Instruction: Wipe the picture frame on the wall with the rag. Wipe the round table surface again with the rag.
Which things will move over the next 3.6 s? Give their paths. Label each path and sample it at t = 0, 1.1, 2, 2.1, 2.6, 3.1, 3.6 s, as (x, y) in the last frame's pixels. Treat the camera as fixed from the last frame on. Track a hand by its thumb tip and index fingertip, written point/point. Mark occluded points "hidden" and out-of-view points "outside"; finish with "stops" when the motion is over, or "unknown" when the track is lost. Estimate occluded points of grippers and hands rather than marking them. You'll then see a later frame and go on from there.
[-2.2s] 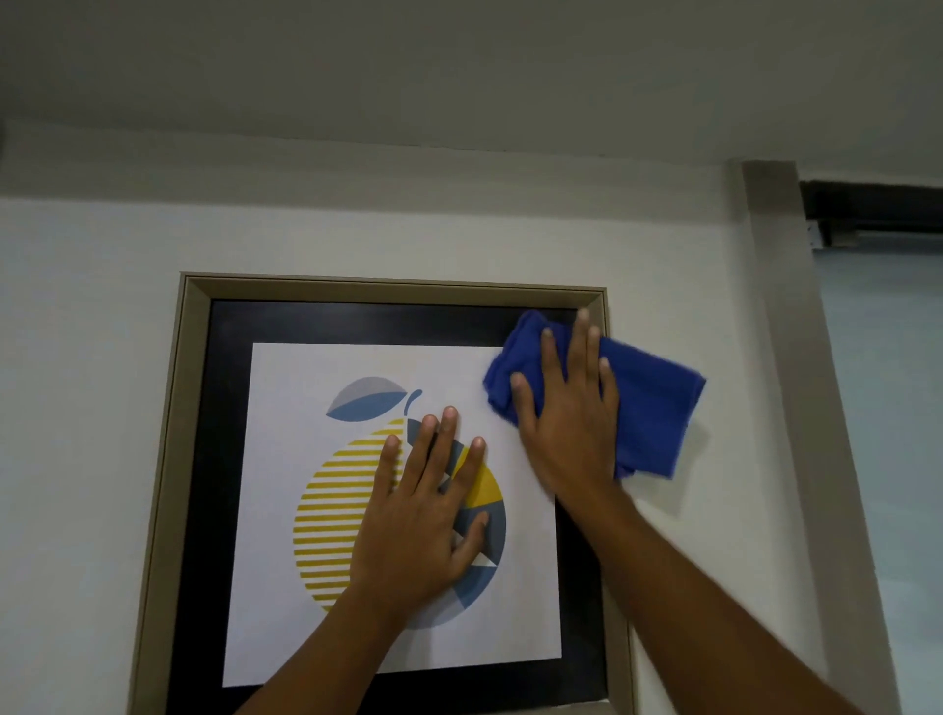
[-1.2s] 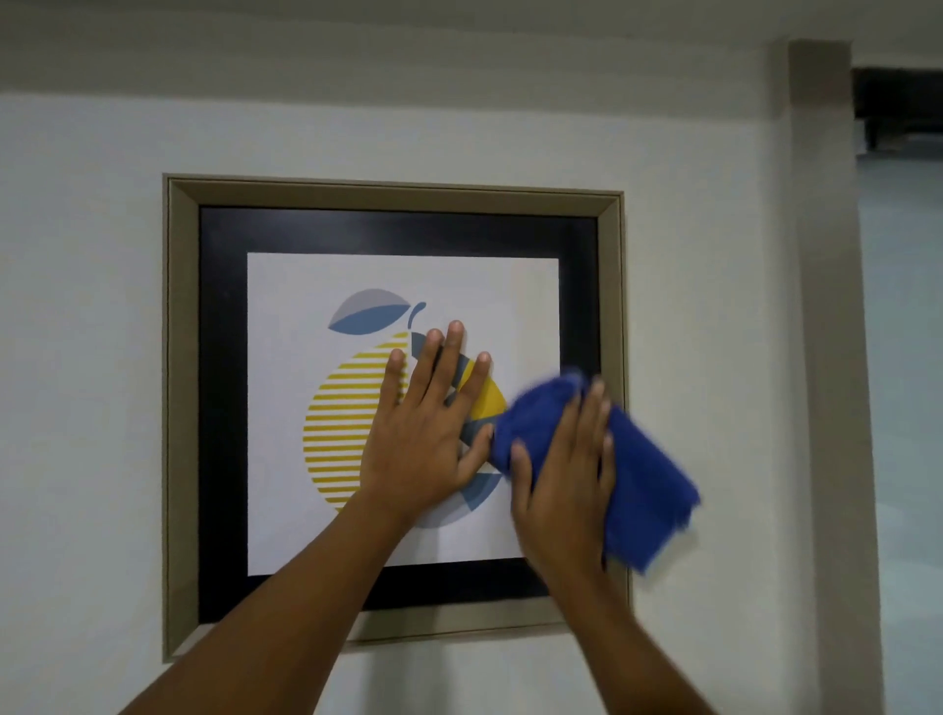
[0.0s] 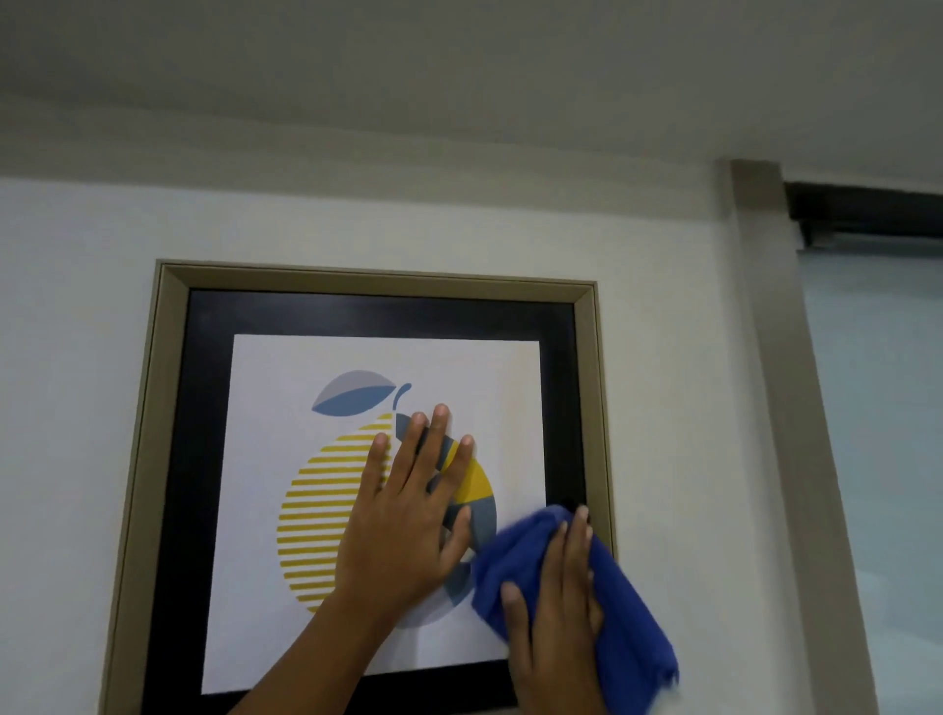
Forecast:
blue cloth rag: (578, 604) (563, 403) (562, 368) (565, 392) outside outside hidden
left hand: (467, 502)/(459, 433) (464, 504)/(459, 435) (474, 500)/(465, 432) (474, 502)/(465, 433) (582, 680)/(572, 595) outside unknown
right hand: (515, 573)/(559, 513) (502, 375)/(555, 329) (501, 354)/(551, 310) (508, 391)/(559, 344) outside/(622, 668) outside unknown

